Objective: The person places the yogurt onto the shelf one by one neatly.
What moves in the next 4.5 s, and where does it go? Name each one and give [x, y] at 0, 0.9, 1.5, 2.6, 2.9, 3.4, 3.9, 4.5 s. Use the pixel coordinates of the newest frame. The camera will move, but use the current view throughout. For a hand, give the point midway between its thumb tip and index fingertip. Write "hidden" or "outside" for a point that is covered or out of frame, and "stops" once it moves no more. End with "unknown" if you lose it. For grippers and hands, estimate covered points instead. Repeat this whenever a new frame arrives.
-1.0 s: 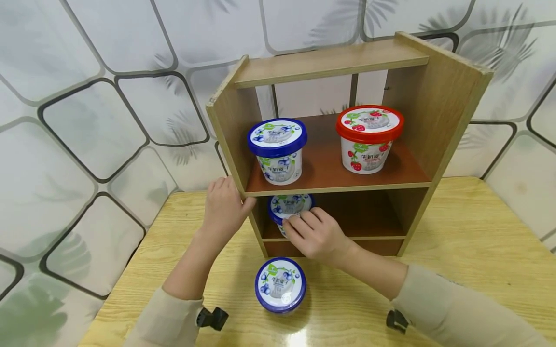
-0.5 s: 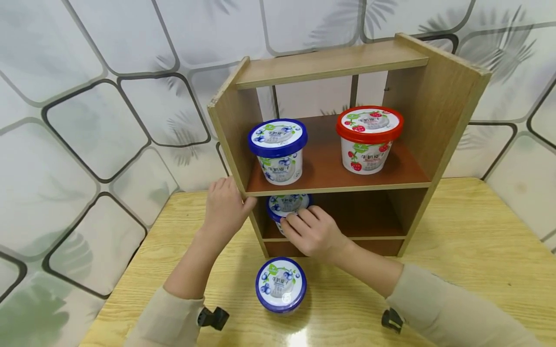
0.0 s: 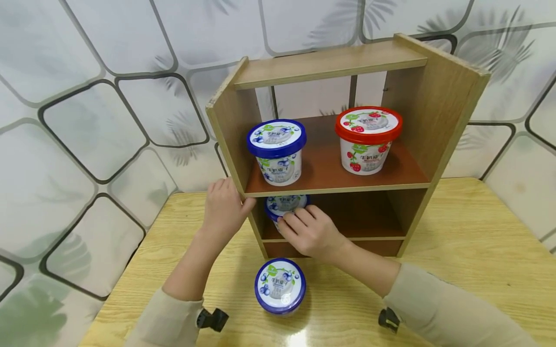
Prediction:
right hand: [282, 220] [277, 232] [273, 248] [263, 302] [264, 315] [271, 315] [276, 314] [279, 311]

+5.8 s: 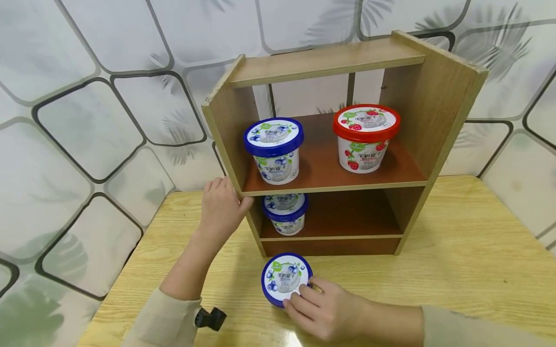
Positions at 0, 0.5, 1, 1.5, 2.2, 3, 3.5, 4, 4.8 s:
blue-lidded yogurt cup: [288, 282] [299, 279] [315, 272] [330, 261] [351, 243] [367, 222] [368, 217] [366, 211] [361, 206]
right hand: [290, 309] [304, 306] [325, 301] [342, 289] [362, 271] [375, 245] [376, 234] [377, 225] [372, 216]

